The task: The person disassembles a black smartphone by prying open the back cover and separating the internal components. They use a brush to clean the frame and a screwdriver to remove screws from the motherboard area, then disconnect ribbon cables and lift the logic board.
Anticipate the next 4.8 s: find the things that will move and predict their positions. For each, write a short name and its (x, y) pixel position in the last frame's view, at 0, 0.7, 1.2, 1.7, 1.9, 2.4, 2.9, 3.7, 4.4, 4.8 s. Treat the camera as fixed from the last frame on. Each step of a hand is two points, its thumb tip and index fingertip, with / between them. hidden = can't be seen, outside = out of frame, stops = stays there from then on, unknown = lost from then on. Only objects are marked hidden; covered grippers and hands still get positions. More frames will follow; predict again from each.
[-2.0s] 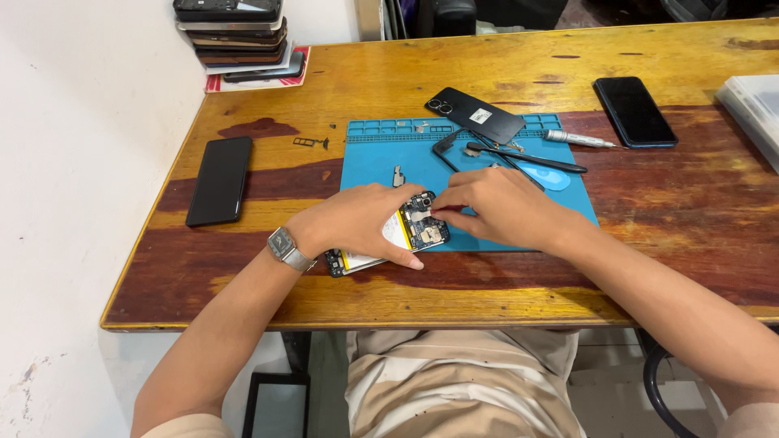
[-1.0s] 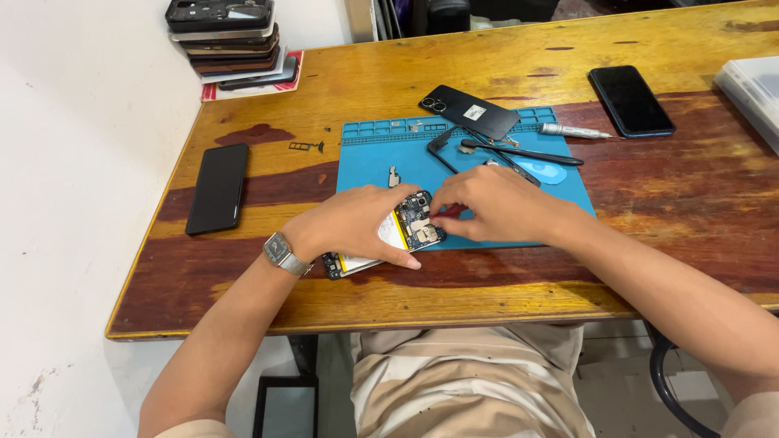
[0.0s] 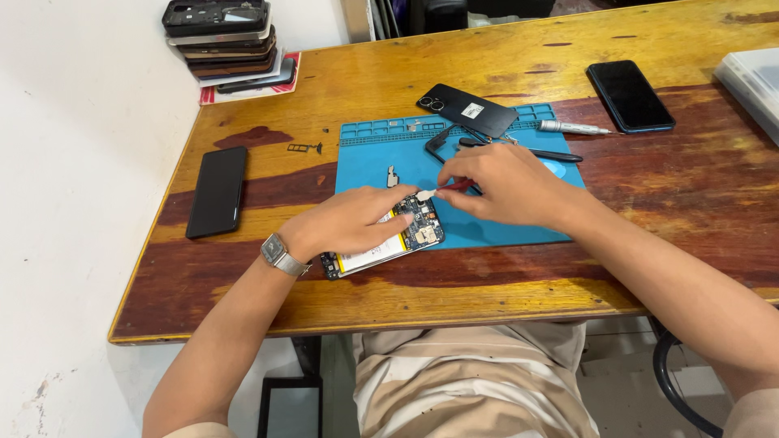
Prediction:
opened smartphone with exposed battery: (380, 236) (380, 236) (380, 235) (382, 211) stops
red-handled metal pry tool: (460, 186) (459, 176) (451, 181) (453, 175) (456, 187) (436, 212) (456, 195) (452, 195) (448, 205) (462, 192)
phone logic board: (420, 221) (420, 221) (420, 221) (415, 197) (410, 186) (406, 183) (409, 190) stops
left hand: (408, 219)/(416, 195) (415, 257)/(410, 188) (410, 261)/(407, 188) (405, 238)/(405, 167) (404, 227)/(400, 158) (404, 226)/(395, 155) (406, 229)/(402, 163) stops
right hand: (442, 199)/(446, 189) (446, 192)/(452, 176) (440, 197)/(431, 182) (433, 189)/(436, 159) (438, 201)/(429, 162) (433, 225)/(427, 205) (448, 210)/(436, 200) (440, 206)/(431, 200) (446, 223)/(426, 213) (454, 204)/(450, 196)

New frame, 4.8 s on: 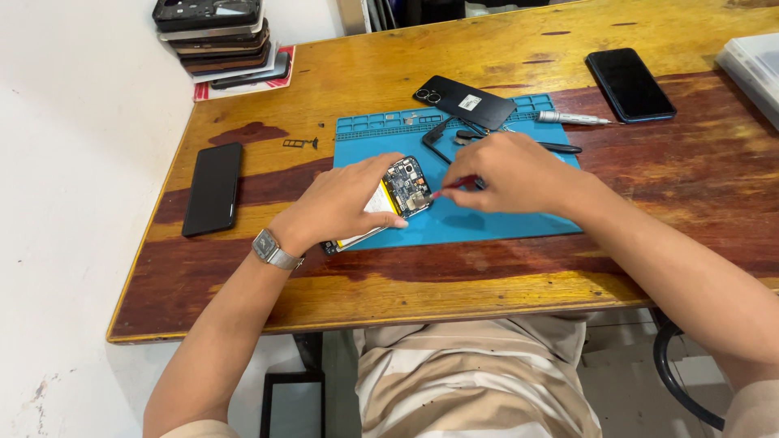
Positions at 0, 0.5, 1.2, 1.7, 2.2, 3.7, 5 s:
red-handled metal pry tool: (460, 186) (457, 190) (472, 184) (470, 182) (468, 182) (470, 178) (447, 148)
right hand: (452, 198)/(448, 190) (442, 210)/(458, 196) (459, 200)/(471, 191) (458, 200)/(466, 190) (456, 198)/(460, 190) (457, 196)/(466, 187) (443, 155)/(451, 154)

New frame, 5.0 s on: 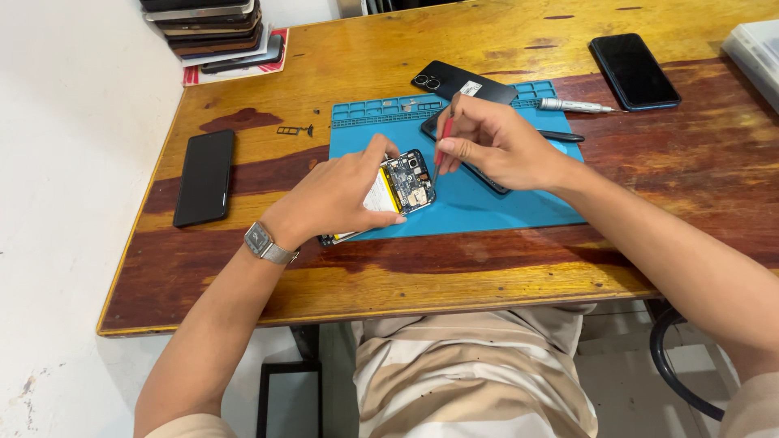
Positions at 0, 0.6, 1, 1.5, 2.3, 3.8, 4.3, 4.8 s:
red-handled metal pry tool: (446, 136) (446, 125) (444, 129) (464, 108) (444, 157) (457, 148) (450, 151) (446, 150)
right hand: (442, 144)/(449, 142) (440, 125)/(446, 126) (439, 133)/(442, 130) (463, 99)/(464, 108) (425, 188)/(430, 164) (429, 169)/(444, 169) (424, 182)/(439, 165) (422, 178)/(438, 159)

